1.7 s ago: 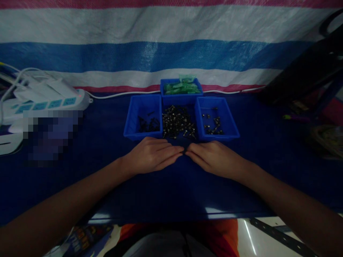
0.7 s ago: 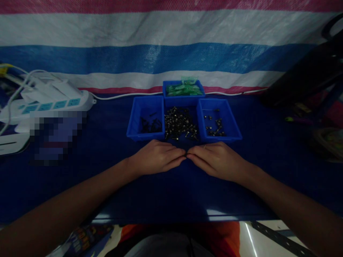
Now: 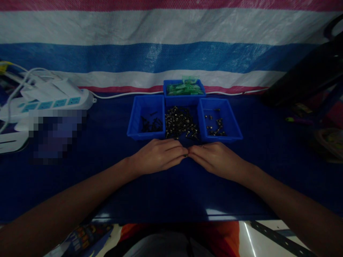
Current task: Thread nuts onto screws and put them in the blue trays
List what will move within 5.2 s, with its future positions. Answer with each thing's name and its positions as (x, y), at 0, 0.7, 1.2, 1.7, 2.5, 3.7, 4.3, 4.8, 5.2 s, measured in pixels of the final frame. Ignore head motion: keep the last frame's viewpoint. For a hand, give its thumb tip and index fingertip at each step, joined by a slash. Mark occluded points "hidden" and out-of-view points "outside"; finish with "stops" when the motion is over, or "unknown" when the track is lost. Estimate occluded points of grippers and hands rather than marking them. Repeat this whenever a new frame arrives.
small black screw with metal nut: hidden hidden hidden hidden hidden (176, 138) (181, 146) (187, 152) (185, 149)
left hand: (183, 159)/(187, 154) (183, 156)/(182, 153) (183, 163)/(184, 160) (181, 156)/(180, 154) (183, 156)/(177, 153) (150, 121)/(147, 120) (175, 149)/(177, 145) (183, 157)/(184, 154) (180, 154)/(180, 153)
right hand: (191, 156)/(193, 159) (191, 158)/(190, 156) (192, 160)/(193, 162) (190, 160)/(190, 156) (193, 156)/(190, 153) (184, 160)/(176, 145) (187, 154)/(181, 152) (190, 155)/(183, 145) (189, 153)/(183, 148)

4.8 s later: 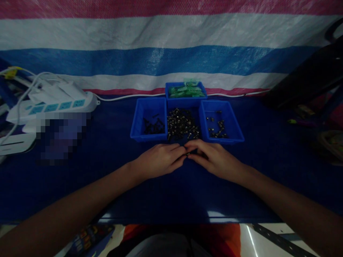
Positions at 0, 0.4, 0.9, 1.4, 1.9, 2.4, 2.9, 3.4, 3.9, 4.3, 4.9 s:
left hand: (185, 159)/(186, 156) (182, 156)/(181, 155) (182, 158)/(179, 160) (186, 157)/(185, 161) (184, 162)/(183, 167) (183, 161)/(186, 163) (184, 161)/(185, 164) (184, 161)/(184, 163) (183, 160)/(184, 162) stops
right hand: (191, 157)/(185, 147) (190, 154)/(185, 149) (190, 157)/(188, 157) (191, 161)/(193, 160) (190, 164)/(192, 163) (191, 161)/(189, 162) (191, 160)/(190, 162) (190, 163)/(189, 161) (192, 162)/(189, 161) (192, 163)/(190, 158) (192, 163)/(188, 155)

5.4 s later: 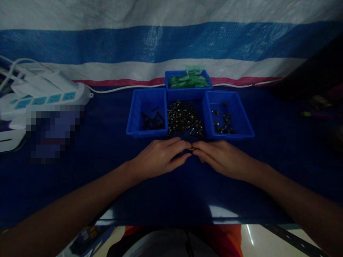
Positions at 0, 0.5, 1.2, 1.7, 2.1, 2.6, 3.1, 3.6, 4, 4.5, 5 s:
small black screw with metal nut: (191, 150) (193, 151) (191, 152) (189, 154) (190, 153) (189, 156) (189, 158) (189, 151) (189, 150) (190, 149) (191, 154)
left hand: (188, 156)/(191, 150) (188, 157)/(193, 154) (190, 157)/(190, 154) (193, 160)/(191, 155) (192, 159)/(190, 155) (192, 161)/(188, 159) (192, 162)/(188, 159) (191, 157)/(191, 153) (189, 155)/(192, 149) (188, 155)/(194, 149) (192, 158)/(186, 155)
right hand: (196, 155)/(193, 156) (196, 157)/(192, 157) (194, 160)/(193, 158) (195, 158)/(196, 159) (195, 155)/(196, 158) (195, 156)/(199, 161) (196, 158)/(199, 162) (196, 155)/(194, 157) (196, 154)/(194, 157) (195, 159)/(193, 156) (193, 159)/(196, 160)

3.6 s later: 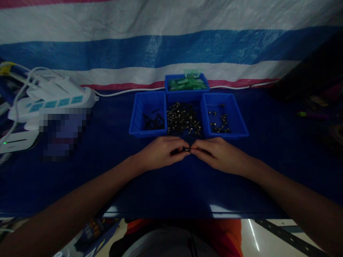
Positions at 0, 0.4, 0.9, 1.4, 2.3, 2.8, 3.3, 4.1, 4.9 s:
right hand: (193, 153)/(191, 156) (193, 152)/(192, 155) (192, 157)/(191, 154) (190, 157)/(193, 158) (192, 155)/(190, 151) (193, 154)/(190, 152) (193, 154)/(189, 152) (202, 173)/(196, 166) (210, 160)/(231, 181)

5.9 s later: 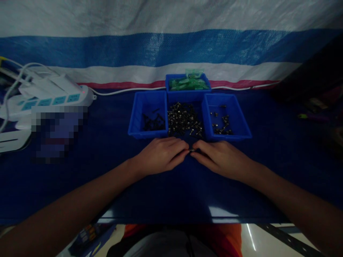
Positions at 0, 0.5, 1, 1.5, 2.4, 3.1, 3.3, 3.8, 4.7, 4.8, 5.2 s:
left hand: (187, 153)/(186, 153) (188, 156)/(191, 149) (188, 157)/(190, 153) (188, 157)/(191, 153) (188, 156)/(193, 152) (190, 160)/(190, 160) (190, 157)/(190, 160) (192, 164)/(191, 162) (187, 158)/(190, 153) stops
right hand: (194, 157)/(195, 154) (194, 155)/(194, 156) (194, 158)/(195, 159) (195, 157)/(191, 158) (196, 158)/(194, 158) (196, 157)/(192, 160) (198, 158)/(192, 161) (196, 158)/(199, 163) (194, 158)/(192, 161) (193, 159)/(194, 161) (196, 157)/(193, 158)

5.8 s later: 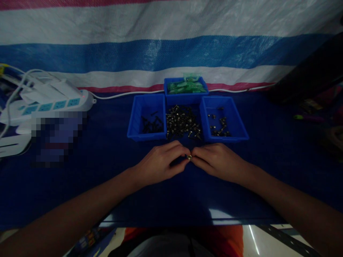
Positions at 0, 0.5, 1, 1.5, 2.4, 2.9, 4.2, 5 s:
right hand: (193, 159)/(197, 163) (191, 161)/(192, 163) (192, 163)/(189, 159) (192, 161)/(189, 156) (192, 160)/(190, 164) (192, 160)/(193, 164) (192, 162)/(193, 167) (195, 160)/(190, 159)

